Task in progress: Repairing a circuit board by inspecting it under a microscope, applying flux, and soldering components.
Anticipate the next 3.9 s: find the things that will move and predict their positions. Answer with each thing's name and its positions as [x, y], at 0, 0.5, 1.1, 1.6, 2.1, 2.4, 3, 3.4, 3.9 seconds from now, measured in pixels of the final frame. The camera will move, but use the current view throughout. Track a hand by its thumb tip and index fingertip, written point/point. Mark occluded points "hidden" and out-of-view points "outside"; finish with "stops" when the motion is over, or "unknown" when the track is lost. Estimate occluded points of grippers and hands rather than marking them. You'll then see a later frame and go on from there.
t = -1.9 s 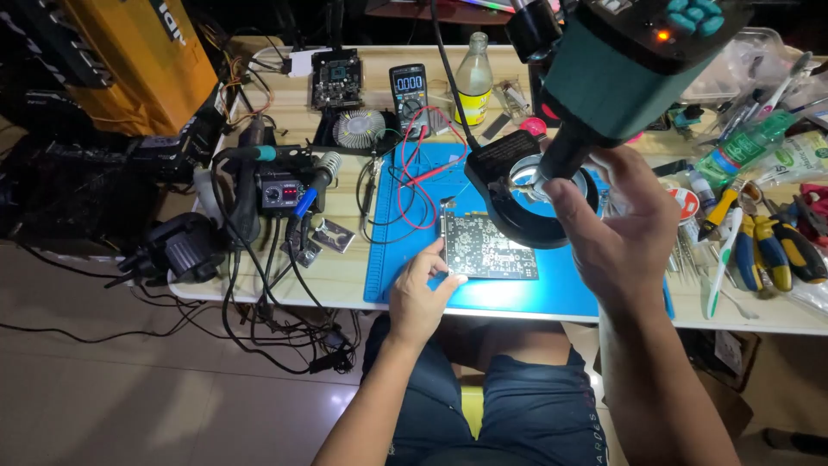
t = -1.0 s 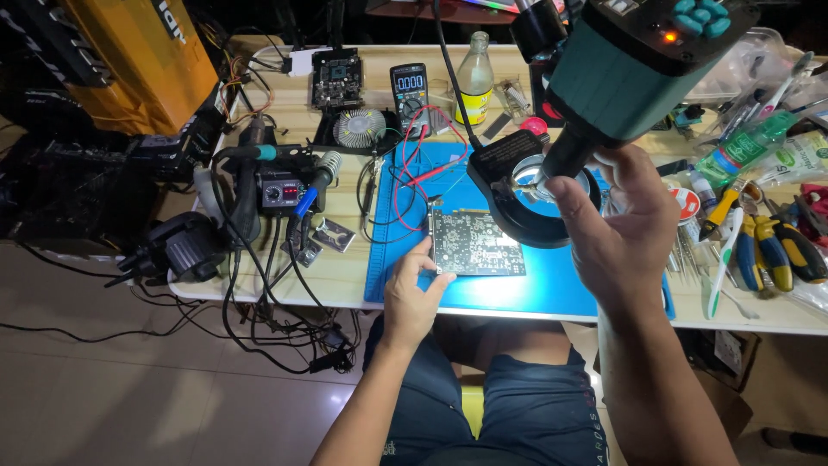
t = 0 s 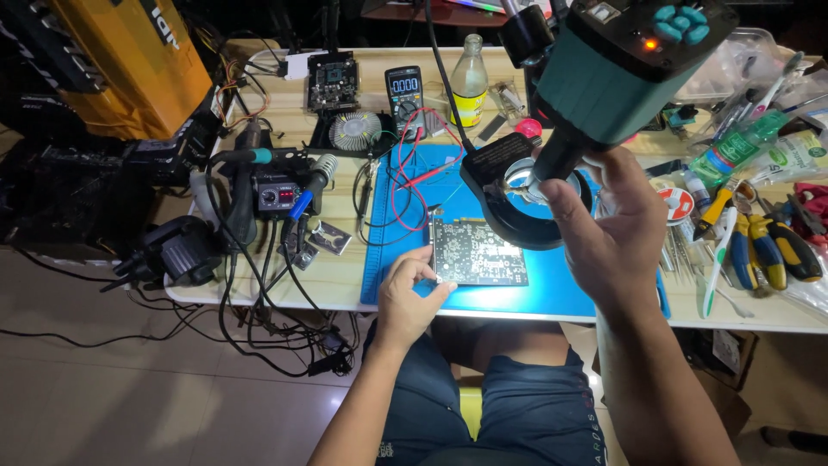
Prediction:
graphics card circuit board: [479, 252] [479, 259] [479, 263] [480, 266] [481, 267] [482, 269] [482, 265] [478, 256] [475, 251]

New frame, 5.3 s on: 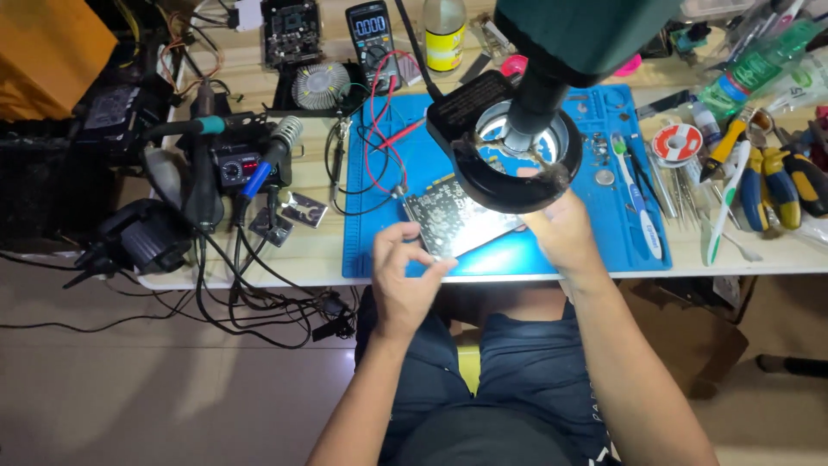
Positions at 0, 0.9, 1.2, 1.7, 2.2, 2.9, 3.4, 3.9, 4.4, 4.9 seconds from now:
graphics card circuit board: [463, 216] [477, 218] [478, 216] [482, 217] [508, 244] [470, 192] [468, 193] [468, 193] [471, 198] [476, 202]
metal alligator clip: [399, 192] [412, 191] [388, 131] [407, 148] [423, 162] stops
left hand: [457, 260]/[425, 264] [408, 193]/[416, 181] [401, 130]/[400, 130] [379, 157]/[352, 148] [469, 182]/[470, 171] [431, 204]/[420, 183] [440, 222]/[422, 201] [442, 224]/[423, 206] [446, 226]/[424, 207] [449, 233]/[424, 201]
right hand: [514, 207]/[516, 178] [530, 185]/[530, 156] [530, 187]/[530, 167] [544, 182]/[540, 172] [552, 178]/[547, 171] [544, 178]/[541, 167] [513, 208]/[513, 190] [524, 211]/[511, 193] [531, 213]/[518, 180] [530, 218]/[519, 198]

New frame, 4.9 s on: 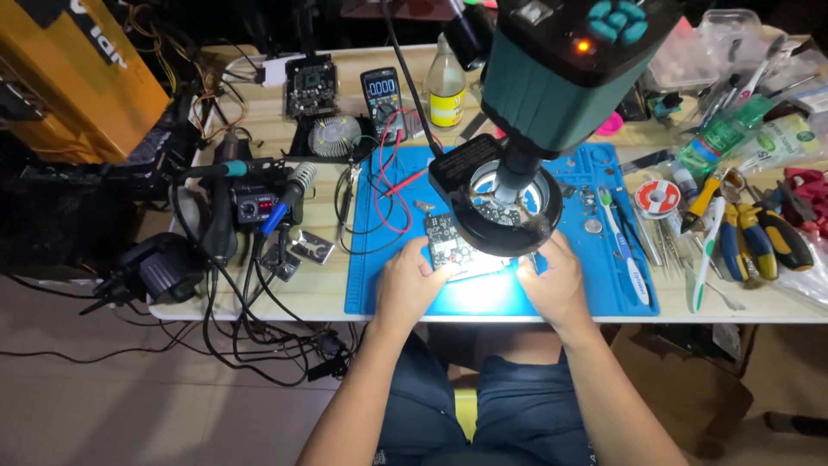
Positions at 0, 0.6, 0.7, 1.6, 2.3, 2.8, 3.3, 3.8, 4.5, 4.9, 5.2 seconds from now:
flux syringe: hidden hidden hidden hidden hidden hidden hidden hidden [700, 234] [706, 244] [715, 254]
left hand: [448, 272]/[426, 242] [453, 274]/[428, 258] [451, 276]/[429, 257] [450, 287]/[433, 265] [432, 279]/[430, 264] stops
right hand: [524, 260]/[513, 241] [525, 263]/[514, 238] [524, 264]/[515, 239] [524, 264]/[511, 240] [592, 293]/[587, 283] [726, 261]/[730, 250] [689, 278]/[701, 263] [694, 244]/[706, 241] [717, 253]/[733, 254] [733, 273]/[731, 281] [736, 287]/[723, 299]

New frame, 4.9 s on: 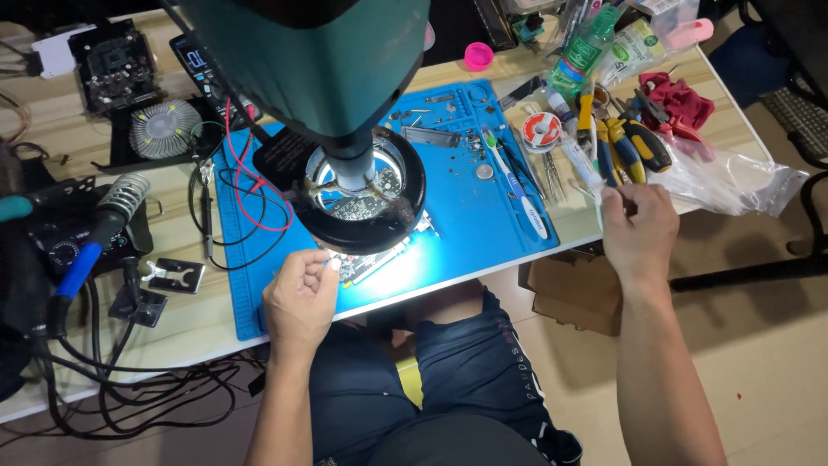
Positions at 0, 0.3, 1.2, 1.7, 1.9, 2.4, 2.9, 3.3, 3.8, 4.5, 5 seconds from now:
flux syringe: [585, 168] [594, 177] [557, 287] [425, 333] [412, 324] [397, 305] stops
left hand: [329, 268]/[325, 258] [329, 269]/[326, 258] [390, 304]/[380, 291] [413, 300]/[429, 301] [396, 286]/[419, 289] [380, 292]/[371, 269] [381, 289]/[375, 264] [381, 288]/[376, 268] [382, 286]/[377, 274] [382, 288]/[374, 267] [381, 288]/[374, 265]
right hand: [611, 192]/[611, 199] [616, 205]/[607, 219] [581, 317]/[571, 301] [436, 384]/[425, 330] [409, 379]/[405, 329] [400, 344]/[392, 302] [400, 338]/[394, 299] stops

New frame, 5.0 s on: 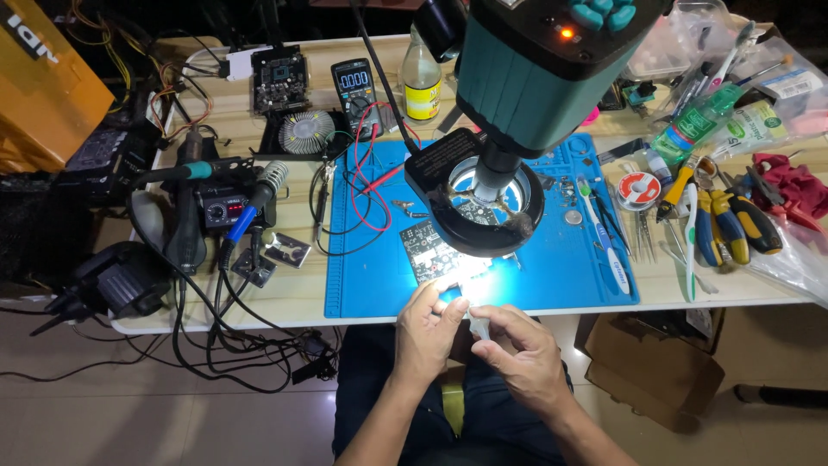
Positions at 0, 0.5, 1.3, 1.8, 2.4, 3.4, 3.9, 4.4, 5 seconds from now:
flux syringe: [477, 321] [477, 320] [478, 319] [481, 317] [485, 317] [685, 256] [631, 245] [627, 242] [623, 239]
left hand: [461, 300]/[457, 279] [461, 301]/[457, 281] [461, 299]/[457, 281] [463, 300]/[459, 277] [466, 301]/[461, 283] [417, 408]/[419, 396] [410, 404]/[411, 392] [163, 370]/[178, 363] [204, 217]/[177, 209]
right hand: [475, 346]/[471, 314] [475, 346]/[471, 314] [476, 343]/[472, 311] [480, 339]/[475, 308] [483, 337]/[478, 307] [657, 300]/[674, 279] [638, 278]/[639, 256] [539, 377]/[531, 355] [491, 384]/[489, 376]

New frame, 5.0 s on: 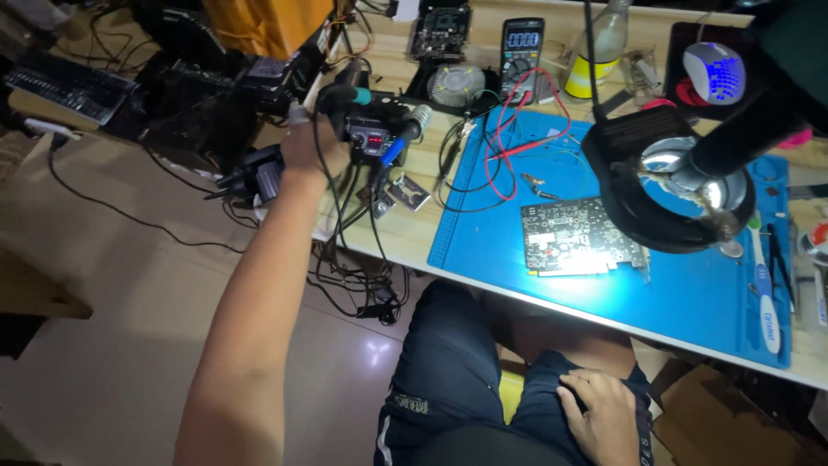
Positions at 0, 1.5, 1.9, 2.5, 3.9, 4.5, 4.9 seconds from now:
black hot air gun: [329, 136] [67, 358] [167, 349] [394, 326] [508, 263] stops
blue-handled soldering iron: [395, 149] [395, 149] [379, 157] [690, 355] [669, 330] [664, 334] [663, 338]
left hand: [348, 143]/[328, 130] [62, 414]/[140, 393] unknown
right hand: [562, 389]/[560, 382] [412, 183]/[413, 147] [392, 153]/[382, 134] [661, 334]/[673, 315] [639, 307]/[637, 299] [635, 311]/[631, 302] [633, 312]/[626, 303]

